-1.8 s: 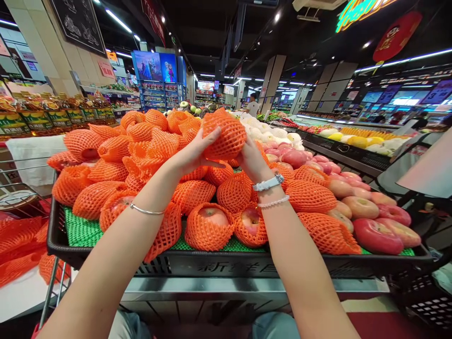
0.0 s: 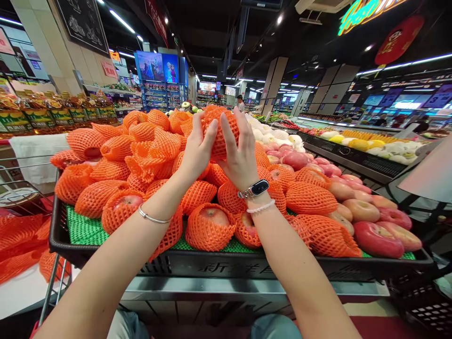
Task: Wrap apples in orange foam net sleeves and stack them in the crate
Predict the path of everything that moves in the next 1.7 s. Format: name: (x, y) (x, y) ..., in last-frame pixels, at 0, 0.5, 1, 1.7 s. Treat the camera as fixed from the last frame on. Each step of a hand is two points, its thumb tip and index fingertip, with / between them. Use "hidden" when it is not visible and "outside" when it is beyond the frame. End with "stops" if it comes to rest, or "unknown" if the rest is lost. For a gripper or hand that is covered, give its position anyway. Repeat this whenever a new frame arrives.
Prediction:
apple in orange foam net sleeve: (219, 132) (220, 138) (221, 138) (217, 142)
left hand: (217, 120)/(214, 119) (274, 181)/(252, 129) (229, 119)/(213, 106) (212, 119)/(217, 126)
right hand: (223, 146)/(224, 112) (217, 150)/(226, 116) (219, 147)/(222, 114) (211, 156)/(225, 118)

